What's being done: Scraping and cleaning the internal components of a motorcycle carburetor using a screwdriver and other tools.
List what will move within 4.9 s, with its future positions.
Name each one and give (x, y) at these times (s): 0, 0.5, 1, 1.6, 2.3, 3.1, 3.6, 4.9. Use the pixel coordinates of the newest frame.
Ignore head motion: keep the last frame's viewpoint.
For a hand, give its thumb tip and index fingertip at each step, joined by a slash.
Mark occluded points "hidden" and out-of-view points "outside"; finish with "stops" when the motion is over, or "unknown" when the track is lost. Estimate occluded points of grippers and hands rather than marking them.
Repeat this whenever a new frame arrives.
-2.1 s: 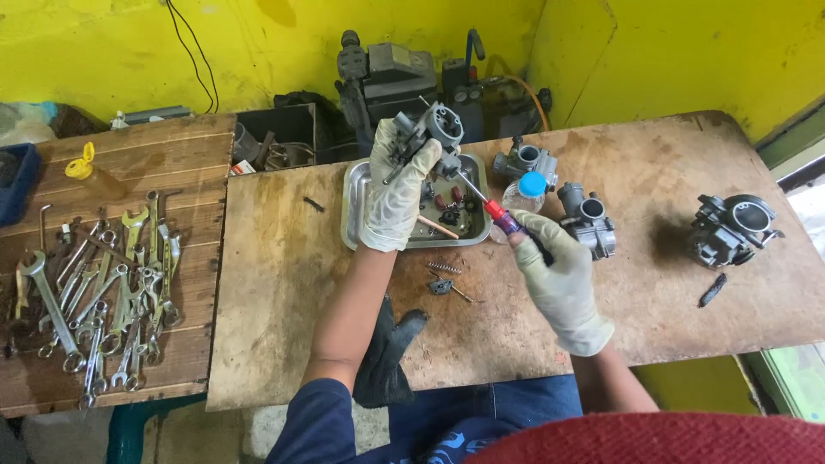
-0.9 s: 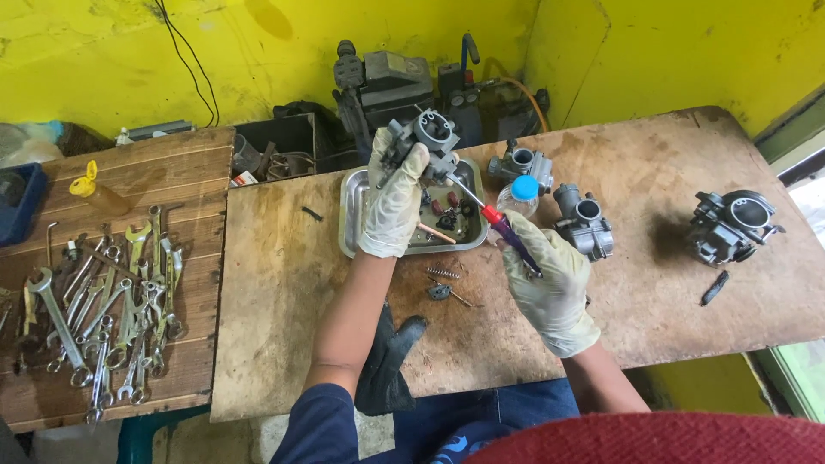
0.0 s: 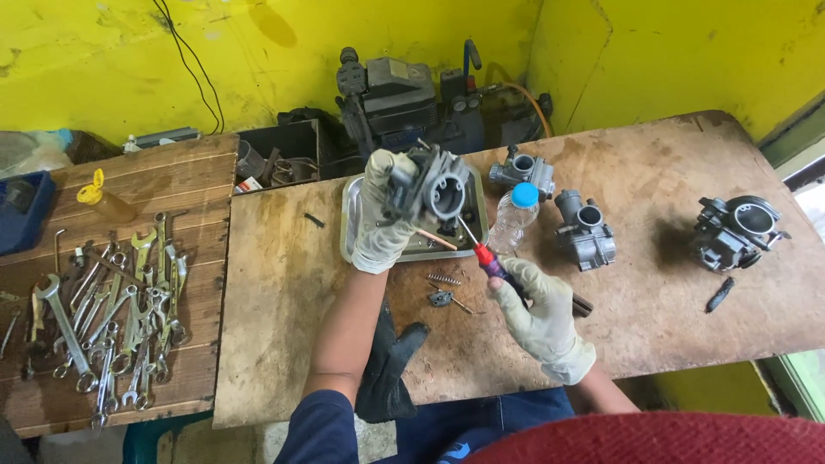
grey metal carburetor body: (428, 187) (429, 207) (408, 185) (434, 216) (447, 208) (443, 236) (354, 163) (393, 143)
screwdriver with purple and red handle: (489, 260) (483, 282) (491, 292) (514, 273) (568, 271) (527, 310) (488, 332) (483, 334)
left hand: (418, 159)/(397, 135) (377, 240)/(366, 216) (368, 241)/(363, 217) (364, 232)/(366, 207) (366, 216)/(379, 188) (336, 148)/(372, 115) (313, 154)/(358, 118) (360, 141)/(413, 130)
right hand: (487, 280)/(489, 267) (490, 293)/(479, 295) (503, 308)/(496, 306) (544, 291)/(529, 262) (608, 302)/(586, 256) (551, 329)/(546, 302) (510, 355)/(491, 323) (506, 348)/(512, 341)

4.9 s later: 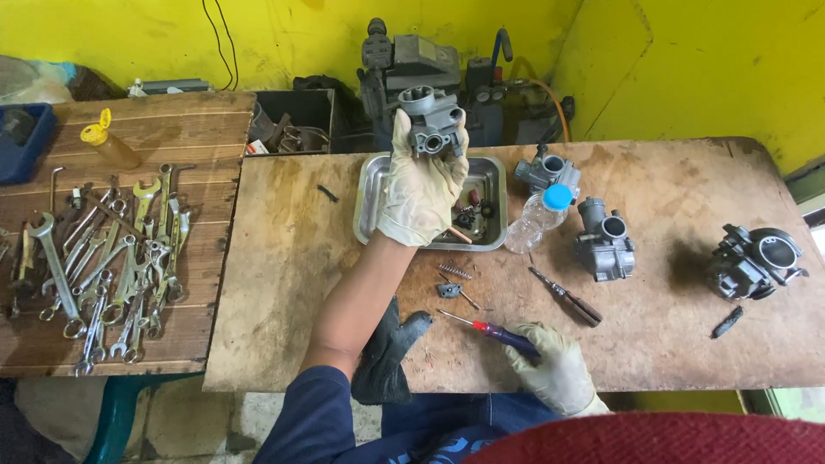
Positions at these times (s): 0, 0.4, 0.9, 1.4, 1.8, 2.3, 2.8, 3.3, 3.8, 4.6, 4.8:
grey metal carburetor body: (432, 121) (441, 124) (435, 123) (444, 180) (465, 210) (481, 217) (520, 208) (575, 216) (568, 209) (570, 236) (568, 234)
screwdriver with purple and red handle: (487, 329) (524, 303) (591, 178) (559, 241) (511, 301) (498, 281) (553, 257) (604, 262) (595, 256) (589, 277) (583, 275)
left hand: (399, 114)/(453, 111) (407, 118)/(460, 113) (402, 116)/(448, 111) (420, 133)/(445, 105) (460, 147)/(482, 124) (430, 209)/(448, 189) (432, 222)/(448, 206) (524, 179)/(535, 168) (531, 207)/(537, 198) (546, 291)/(555, 222) (538, 280)/(552, 214)
right hand: (509, 345)/(516, 339) (538, 316)/(556, 295) (675, 203)/(713, 163) (527, 216)/(512, 212) (521, 285)/(492, 236) (513, 283)/(494, 239) (521, 263)/(537, 228) (574, 264)/(595, 226) (547, 256)/(587, 226) (525, 273)/(562, 227) (523, 260)/(560, 211)

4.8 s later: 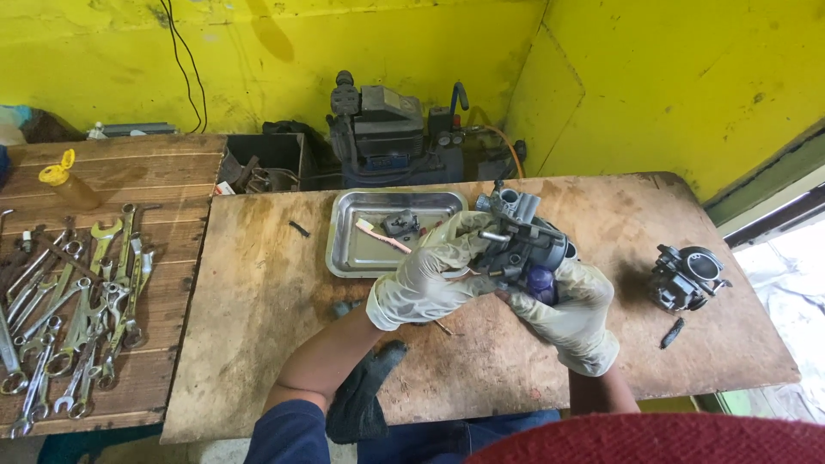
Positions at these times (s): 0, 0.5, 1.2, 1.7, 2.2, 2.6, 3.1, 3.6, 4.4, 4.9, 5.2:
grey metal carburetor body: (526, 250) (517, 238) (524, 249) (519, 245) (516, 230) (513, 228) (508, 212) (507, 214) (499, 206) (503, 271) (479, 313)
screwdriver with purple and red handle: (541, 286) (544, 272) (544, 284) (548, 274) (552, 273) (553, 271) (545, 277) (549, 275) (563, 261) (551, 306) (519, 333)
left hand: (503, 291)/(511, 234) (489, 265)/(509, 217) (494, 240)/(496, 209) (503, 251)/(508, 221) (493, 268)/(501, 225) (488, 271)/(500, 218) (501, 264)/(502, 212) (503, 261)/(493, 208) (502, 230)/(497, 197) (498, 296)/(485, 251) (483, 318)/(471, 299)
right hand: (489, 277)/(518, 231) (489, 276)/(508, 240) (488, 283)/(509, 240) (493, 276)/(515, 248) (495, 264)/(508, 245) (492, 250)/(506, 235) (512, 240)/(519, 241) (512, 236)/(520, 245) (512, 239)/(554, 191) (506, 297)/(535, 255) (478, 339)/(494, 303)

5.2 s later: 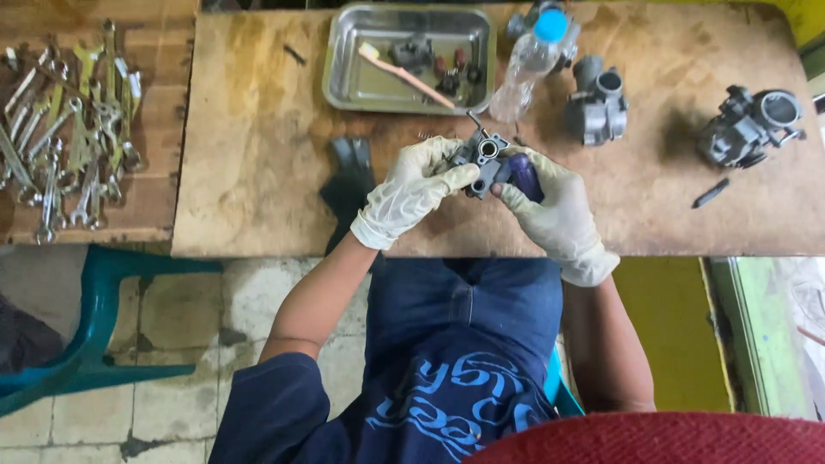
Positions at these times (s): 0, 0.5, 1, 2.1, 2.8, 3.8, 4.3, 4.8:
grey metal carburetor body: (482, 161) (466, 188) (461, 189) (463, 211) stops
screwdriver with purple and red handle: (523, 180) (498, 197) (499, 202) (503, 175) (494, 177) (491, 194) (498, 182) (492, 182)
left hand: (485, 167)/(475, 152) (474, 185)/(469, 177) (470, 203)/(457, 181) (476, 238)/(463, 197) (477, 236)/(470, 203) (475, 236)/(476, 203) (474, 234)/(467, 203) (473, 233)/(469, 204)
right hand: (478, 186)/(499, 149) (464, 207)/(482, 185) (467, 208)/(484, 181) (496, 140)/(528, 138) (486, 152)/(491, 119) (466, 211)/(479, 180) (479, 186)/(493, 156) (470, 183)/(488, 167)

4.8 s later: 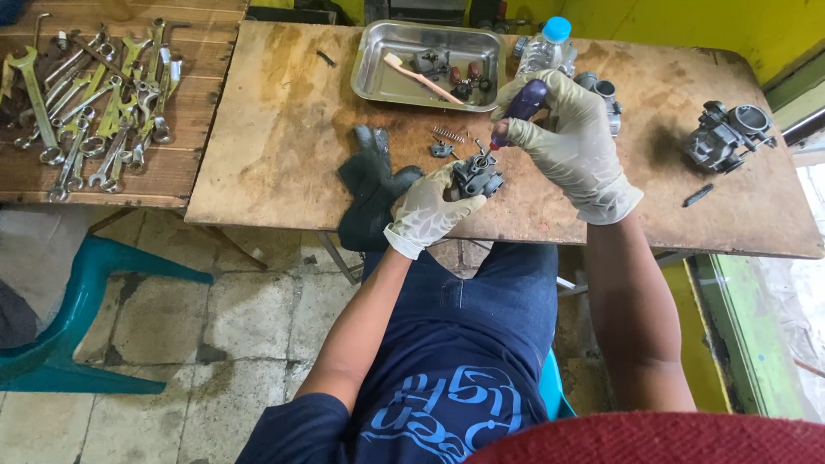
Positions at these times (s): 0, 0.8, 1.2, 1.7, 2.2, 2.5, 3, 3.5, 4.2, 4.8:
left hand: (484, 198)/(482, 173) (486, 198)/(484, 181) (486, 204)/(487, 178) (487, 200)/(487, 171) (487, 202)/(483, 171) (487, 202)/(491, 172) (487, 202)/(485, 178) (488, 207)/(492, 173) (501, 201)/(490, 171) (499, 202)/(488, 179)
right hand: (487, 125)/(505, 110) (504, 103)/(511, 82) (498, 99)/(519, 86) (505, 101)/(512, 57) (498, 117)/(506, 44) (499, 116)/(505, 87) (504, 107)/(513, 85) (495, 123)/(496, 57) (490, 115)/(510, 82) (488, 127)/(498, 75)

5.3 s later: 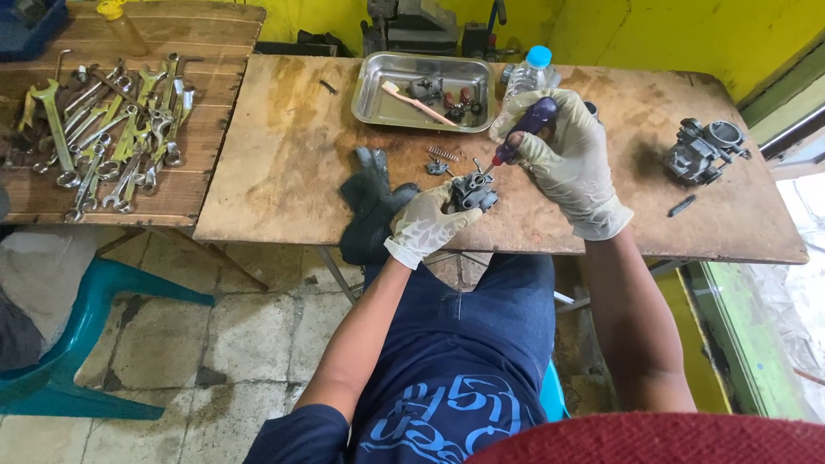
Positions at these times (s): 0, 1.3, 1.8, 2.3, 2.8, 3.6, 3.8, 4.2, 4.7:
screwdriver with purple and red handle: (512, 143) (510, 144) (505, 146) (498, 147) (505, 146) (503, 146) (515, 148) (527, 149) (533, 151)
right hand: (494, 129)/(512, 94) (504, 123)/(524, 93) (487, 130)/(508, 89) (471, 148)/(483, 94) (489, 132)/(515, 105) (489, 136)/(507, 81) (501, 133)/(520, 81) (550, 120)/(564, 88) (562, 126)/(574, 102)

